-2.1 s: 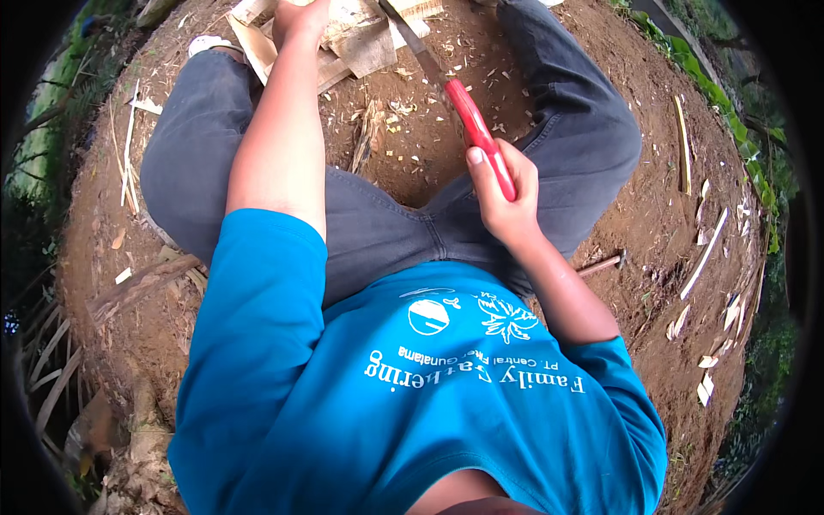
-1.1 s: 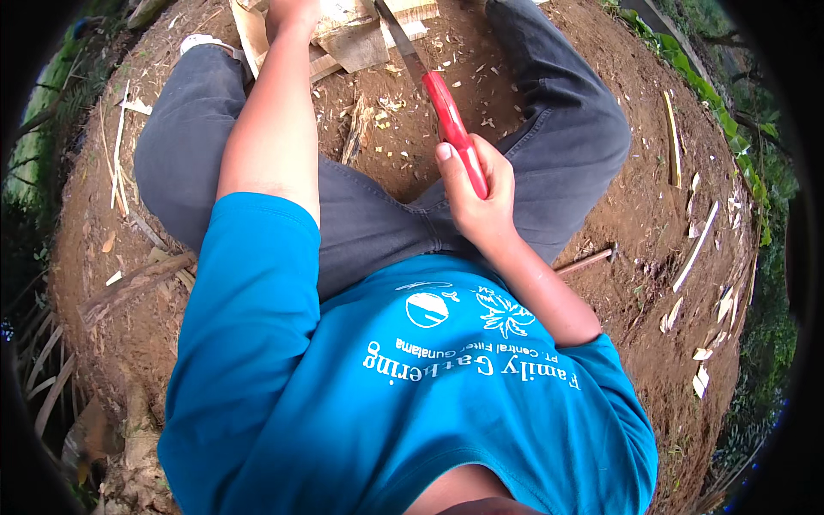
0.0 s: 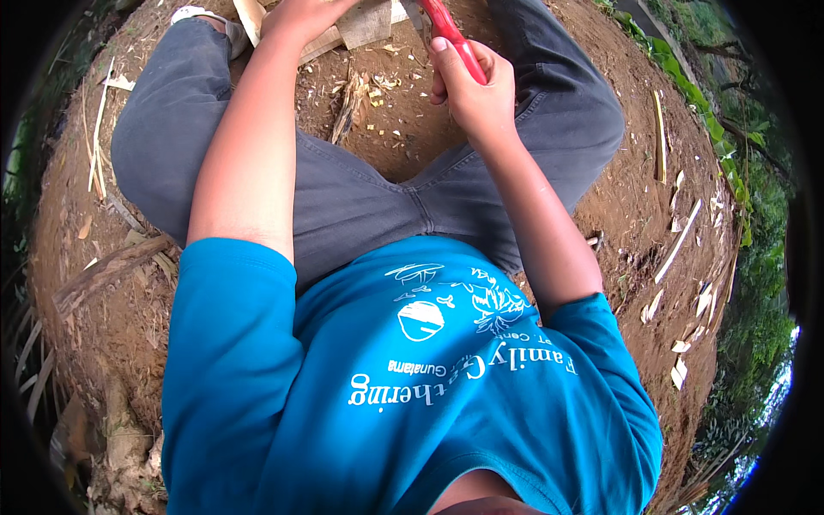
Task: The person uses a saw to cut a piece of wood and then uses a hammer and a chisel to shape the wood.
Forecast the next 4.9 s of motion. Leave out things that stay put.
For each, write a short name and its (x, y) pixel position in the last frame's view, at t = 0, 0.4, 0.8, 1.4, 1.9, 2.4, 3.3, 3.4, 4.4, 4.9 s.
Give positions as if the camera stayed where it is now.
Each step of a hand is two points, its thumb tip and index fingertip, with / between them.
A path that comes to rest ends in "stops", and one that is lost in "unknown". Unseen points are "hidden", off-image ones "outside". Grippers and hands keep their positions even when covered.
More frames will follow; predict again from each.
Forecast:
red-handled hand saw: (435, 13) outside outside (484, 17) (466, 23) outside (515, 53) (526, 64) outside (450, 52)
wooden block with end board: (358, 15) outside outside outside outside outside outside outside (346, 1) (350, 28)
left hand: outside (356, 1)/outside outside outside outside outside outside outside outside (371, 70)/outside
right hand: (433, 42)/(437, 73) outside/(442, 22) outside (499, 113)/(497, 140) (472, 110)/(474, 122) (462, 74)/(473, 109) (531, 167)/(534, 107) (537, 174)/(538, 113) outside (457, 127)/(454, 91)

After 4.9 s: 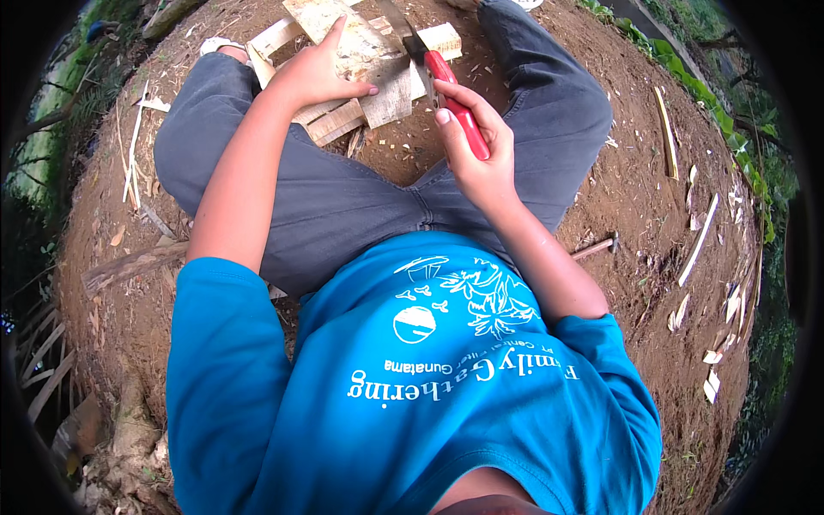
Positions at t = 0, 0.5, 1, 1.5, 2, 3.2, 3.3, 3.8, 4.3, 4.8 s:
red-handled hand saw: (425, 57) (410, 32) (403, 35) (405, 54) (405, 74) (416, 82) (416, 82) (448, 65) (614, 83) (682, 312)
wooden block with end board: (354, 51) (350, 32) (322, 14) (334, 28) (341, 37) (342, 37) (343, 37) (343, 37) (348, 35) (320, 42)
left hand: (374, 86)/(345, 18) (358, 64)/(336, 7) (344, 49)/(309, 5) outside/(300, 9) outside outside outside outside/(310, 5) (331, 4)/(314, 21) (303, 8)/(295, 27)
right hand: (438, 118)/(435, 89) (430, 83)/(425, 55) (417, 71)/(421, 38) (420, 91)/(436, 52) (425, 120)/(430, 81) (454, 121)/(446, 83) (452, 119)/(445, 81) (482, 26)/(469, 4) (729, 89)/(692, 18) (630, 283)/(643, 285)

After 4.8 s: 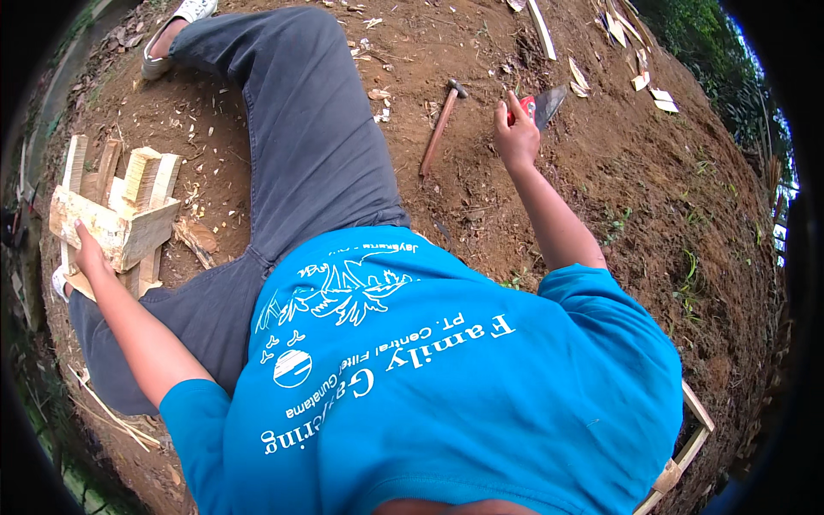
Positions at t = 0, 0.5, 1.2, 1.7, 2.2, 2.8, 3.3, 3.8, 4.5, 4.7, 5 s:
red-handled hand saw: (537, 108) (236, 264) stops
wooden block with end board: (109, 227) (112, 226) (92, 273) stops
wooden-handled hammer: (440, 126) (443, 121) outside (173, 88) (184, 94) (177, 81) (98, 102) hidden hidden (55, 117) hidden
blue-handled chisel: hidden hidden (216, 370) (246, 392) (61, 413) (94, 206) (100, 211) (92, 197) (80, 176) (80, 172) (81, 167)
left hand: (78, 220)/(91, 233) (79, 218)/(66, 226) (229, 380)/(221, 386) (213, 381)/(210, 372) unknown
right hand: (497, 103)/(511, 92) (431, 123)/(447, 129) outside (184, 82)/(181, 96) (193, 88)/(187, 103) (190, 84)/(184, 74) (102, 98)/(99, 86) unknown

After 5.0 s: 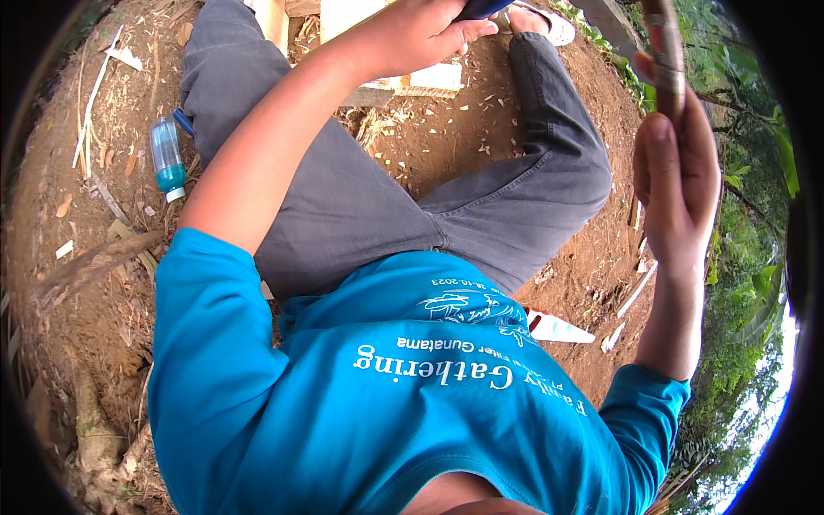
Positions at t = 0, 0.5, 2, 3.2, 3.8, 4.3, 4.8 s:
wooden-handled hammer: (669, 77) (675, 85) (682, 89) (698, 114) (650, 105) (643, 130) (668, 155)
blue-handled chisel: (474, 10) (469, 13) (470, 15) (470, 26) (446, 5) (447, 10) (439, 6)
left hand: (491, 22)/outside (489, 27)/outside (490, 31)/outside (490, 42)/(487, 28) (471, 22)/(466, 20) (472, 22)/(467, 20) (461, 21)/(457, 16)
right hand: (664, 117)/(656, 63) (650, 117)/(642, 67) (632, 126)/(623, 82) (663, 143)/(652, 95) (636, 136)/(626, 85) (627, 162)/(622, 104) (647, 181)/(642, 111)

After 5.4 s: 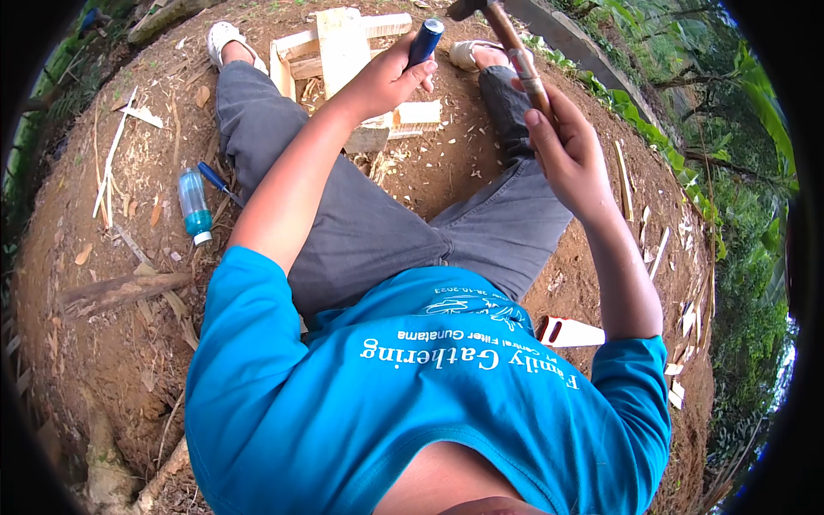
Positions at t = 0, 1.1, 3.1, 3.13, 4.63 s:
wooden-handled hammer: (532, 84) (553, 56) (563, 54) (586, 58) (538, 75)
left hand: (434, 64)/(430, 61) (423, 54)/(422, 53) (444, 63)/(440, 59) (444, 64)/(438, 57) (436, 55)/(435, 44)
right hand: (534, 108)/(527, 78) (545, 72)/(528, 38) (559, 81)/(545, 53) (571, 75)/(554, 44) (537, 91)/(527, 68)

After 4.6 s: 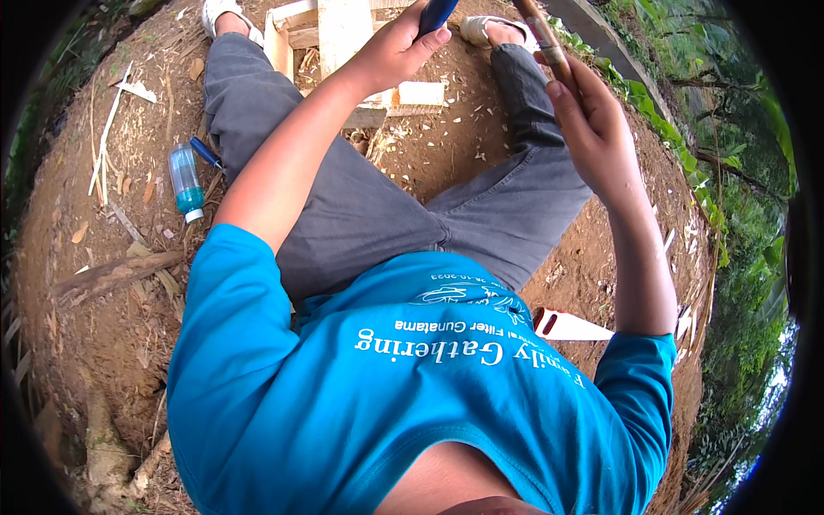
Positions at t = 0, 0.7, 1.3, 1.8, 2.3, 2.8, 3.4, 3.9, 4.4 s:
wooden-handled hammer: (556, 62) (571, 65) (564, 60) (580, 71) (641, 98) (595, 80) (594, 67) (625, 53) (628, 55)
blue-handled chisel: (430, 23) (460, 40) (447, 36) (436, 33) hidden hidden (422, 28) (430, 28) (435, 28)
left hand: (442, 30)/(441, 17) (471, 49)/(475, 26) (433, 20)/(430, 18) (451, 36)/(453, 13) (440, 22)/(435, 19) (434, 21)/(426, 23) (439, 26)/(434, 18) (449, 34)/(437, 37) (457, 38)/(445, 34)
right hand: (553, 81)/(544, 53) (567, 80)/(558, 49) (547, 72)/(538, 43) (580, 86)/(571, 57) (627, 105)/(617, 72) (584, 87)/(569, 52) (582, 74)/(564, 42) (604, 70)/(593, 36) (610, 73)/(595, 46)

